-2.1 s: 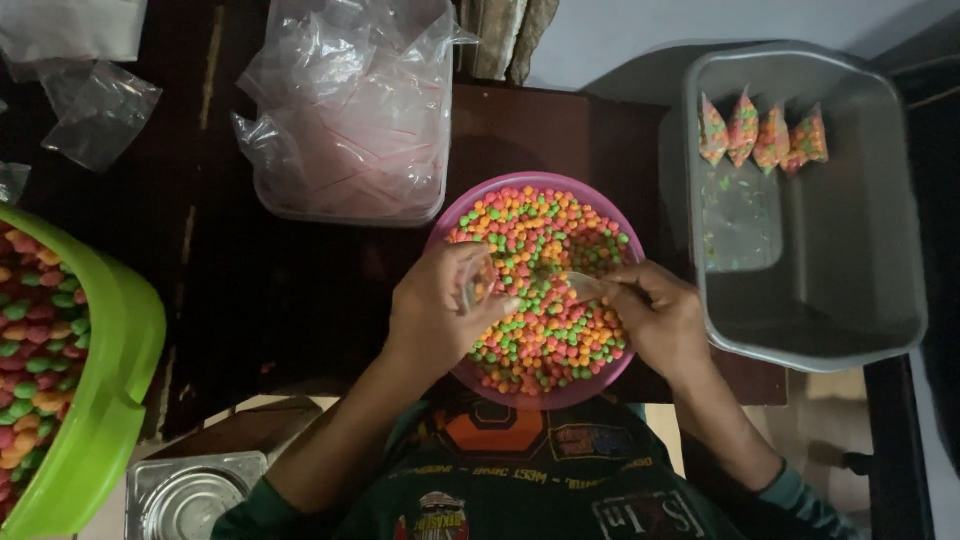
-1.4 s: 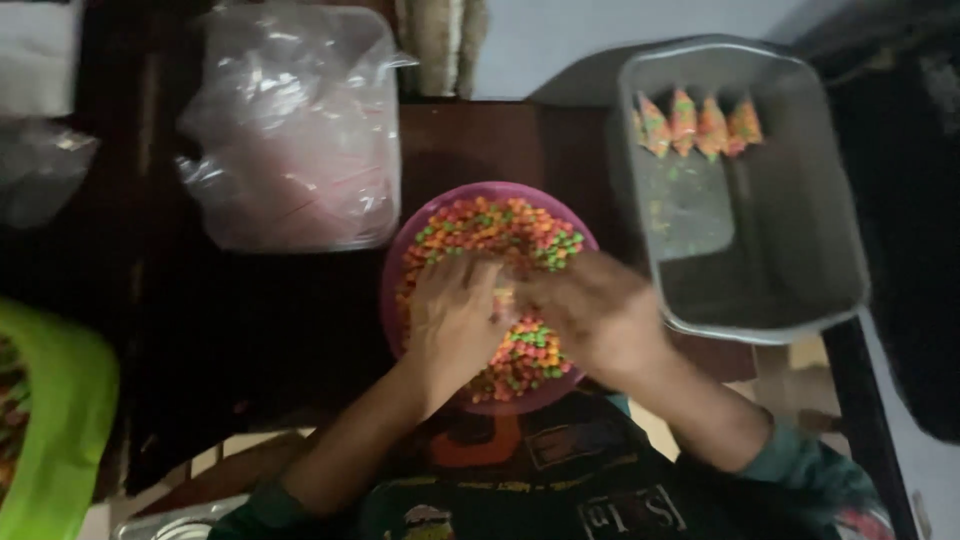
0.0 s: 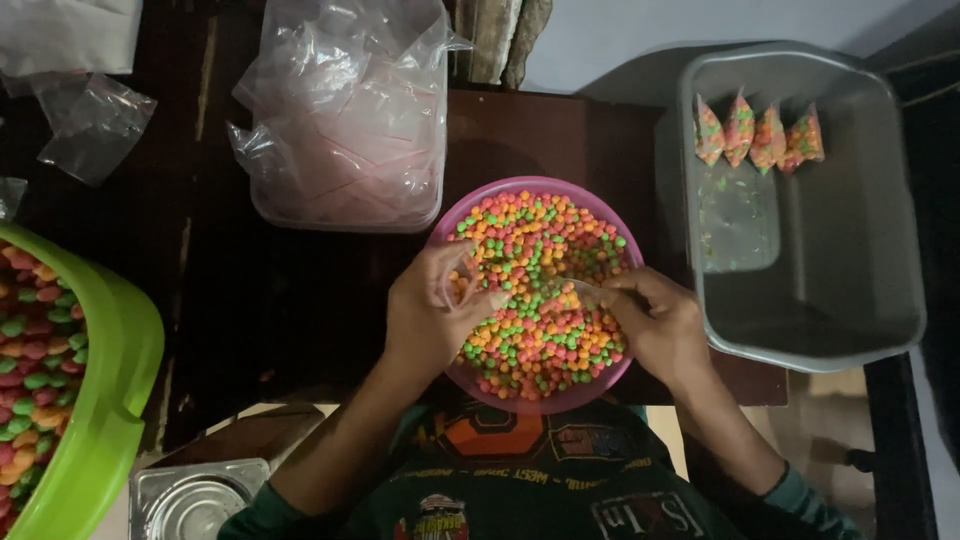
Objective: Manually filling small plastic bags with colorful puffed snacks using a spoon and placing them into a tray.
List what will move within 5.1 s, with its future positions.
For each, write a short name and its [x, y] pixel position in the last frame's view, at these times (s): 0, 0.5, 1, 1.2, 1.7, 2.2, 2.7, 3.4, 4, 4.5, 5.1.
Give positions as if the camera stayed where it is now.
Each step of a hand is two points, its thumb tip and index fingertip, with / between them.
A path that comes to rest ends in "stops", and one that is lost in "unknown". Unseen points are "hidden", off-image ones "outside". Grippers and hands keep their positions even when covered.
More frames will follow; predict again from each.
clear plastic spoon: [586, 293] [601, 290] [575, 281] [562, 277] [558, 288] [598, 265] [580, 285] [599, 276] [590, 277] [584, 278] hidden
small clear snack bag: [461, 283] [518, 294] [539, 296] [534, 290] [521, 293] [477, 285] [471, 278] [534, 288] [546, 294] [516, 285] [546, 319]
left hand: [504, 297]/[464, 243] [546, 302]/[526, 261] [541, 301]/[532, 277] [556, 297]/[545, 266] [560, 304]/[543, 268] [500, 276]/[500, 242] [510, 298]/[476, 245] [541, 302]/[526, 258] [553, 298]/[548, 251] [551, 320]/[546, 262] [570, 353]/[555, 264]
right hand: [598, 287]/[595, 285] [625, 291]/[623, 286] [580, 295]/[561, 292] [618, 306]/[601, 288] [613, 324]/[601, 314] [623, 279]/[629, 277] [587, 287]/[581, 282] [620, 279]/[615, 276] [582, 303]/[566, 299] [622, 298]/[624, 289] [574, 326]/[575, 323]

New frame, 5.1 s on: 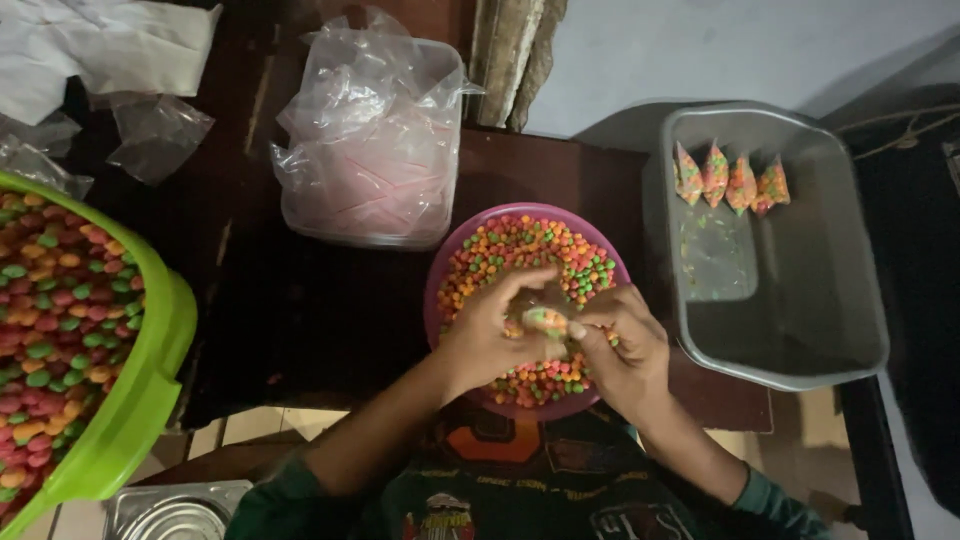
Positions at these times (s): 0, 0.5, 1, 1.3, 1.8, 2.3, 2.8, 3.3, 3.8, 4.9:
small clear snack bag: [546, 320] [554, 338] [560, 327] [569, 314] [821, 176] [800, 163] [707, 221] [679, 214] [670, 200] [679, 206]
left hand: [567, 350]/[555, 271] [560, 327]/[553, 315] [548, 317]/[551, 329] [559, 330]/[563, 282] [371, 326]/[341, 304] [377, 327]/[352, 306] [394, 313]/[387, 324] [401, 317]/[395, 326] [396, 320]/[388, 304] [391, 294]/[368, 270]
right hand: [571, 325]/[572, 323] [565, 322]/[563, 329] [570, 321]/[567, 327] [613, 317]/[609, 327] [856, 176]/[861, 177] [825, 164]/[830, 160] [714, 228]/[733, 224] [673, 224]/[684, 230] [669, 240]/[669, 225] [640, 387]/[635, 368]

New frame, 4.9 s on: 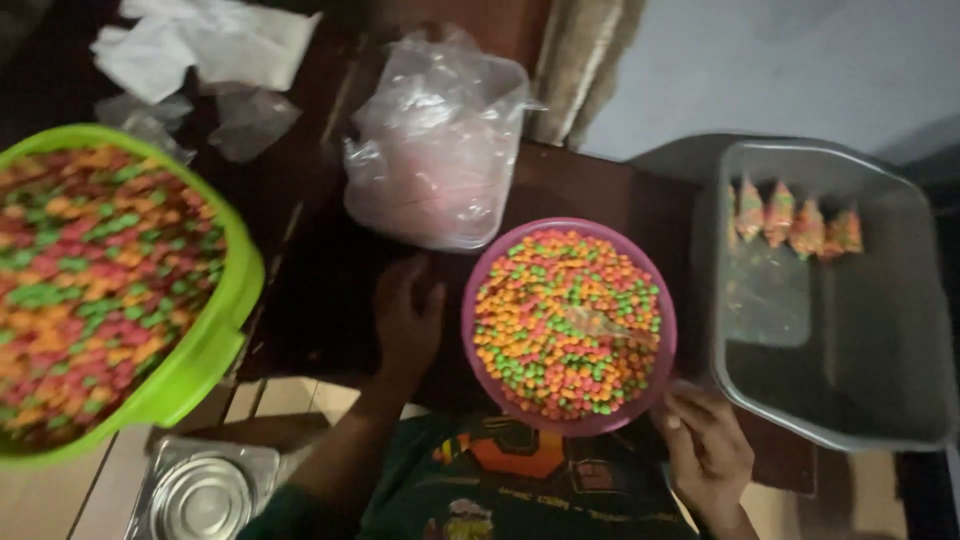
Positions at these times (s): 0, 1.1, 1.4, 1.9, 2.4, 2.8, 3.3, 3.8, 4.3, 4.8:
small clear snack bag: hidden [427, 163] [554, 275] [587, 370] [590, 335] [587, 348] [606, 369] [610, 360] [605, 366] [605, 383]
left hand: [438, 288]/[420, 263] [422, 163]/[431, 169] [513, 289]/[518, 284] [553, 352]/[554, 351] [609, 399]/[605, 308] [592, 350]/[577, 337] [581, 362]/[550, 370] [556, 343]/[555, 352] [561, 363]/[567, 348] [615, 401]/[630, 343]
right hand: [674, 418]/[671, 397] [621, 410]/[611, 394] [609, 395]/[617, 368] [639, 357]/[629, 354] [620, 350]/[636, 357] [630, 378]/[631, 362] [643, 373]/[636, 368] [657, 368]/[653, 370] [653, 378]/[649, 370] [610, 392]/[617, 393]

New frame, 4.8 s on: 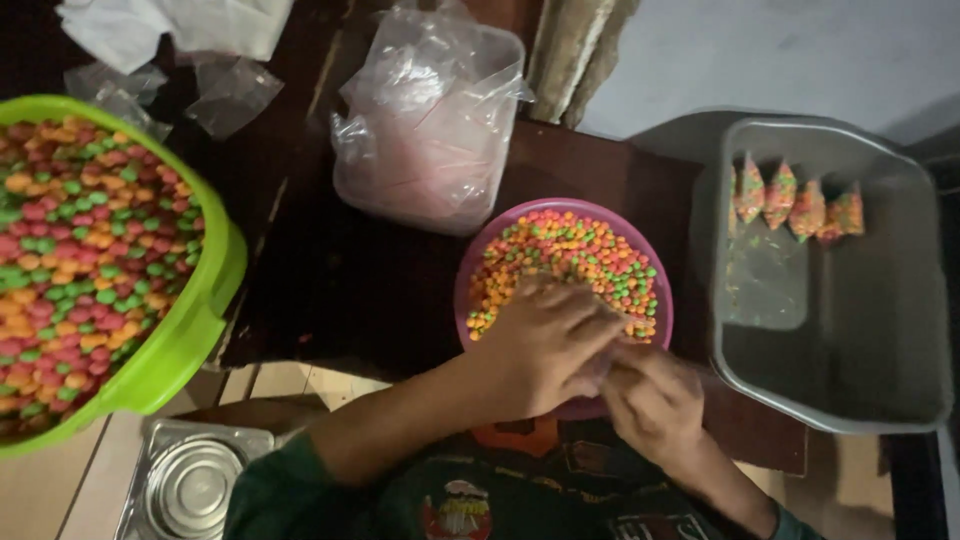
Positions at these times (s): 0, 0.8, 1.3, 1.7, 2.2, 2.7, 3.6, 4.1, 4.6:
clear plastic spoon: [597, 308] [597, 308] [597, 308] [592, 301] [617, 293] [620, 381] [609, 328] [588, 320] [630, 305]
small clear snack bag: [597, 364] [581, 334] [461, 286] [446, 292] [454, 294] [458, 303] [531, 302] [569, 311] [523, 293]
left hand: [607, 383]/[622, 325] [586, 334]/[598, 306] [502, 311]/[470, 245] [492, 311]/[460, 251] [492, 313]/[464, 252] [490, 325]/[469, 268] [554, 319]/[537, 272] [589, 331]/[565, 287] [562, 319]/[533, 307]
right hand: [602, 373]/[609, 374] [588, 383]/[581, 339] [653, 354]/[649, 343] [613, 308]/[618, 307] [654, 308]/[633, 301] [643, 370]/[634, 374] [635, 333]/[623, 326] [603, 319]/[605, 314] [656, 321]/[657, 314]

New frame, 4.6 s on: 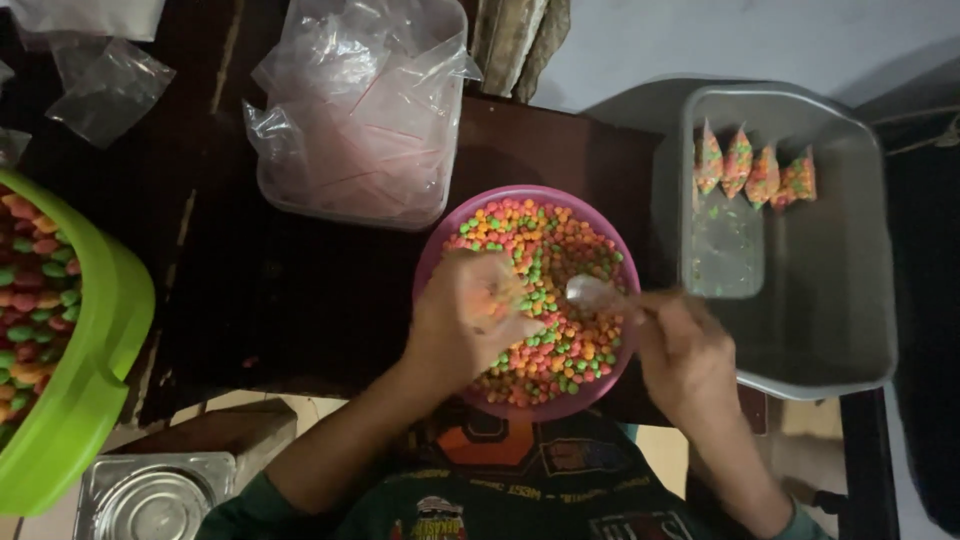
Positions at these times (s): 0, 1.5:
small clear snack bag: [490, 301] [385, 319]
left hand: [535, 325]/[503, 316] [429, 323]/[385, 269]

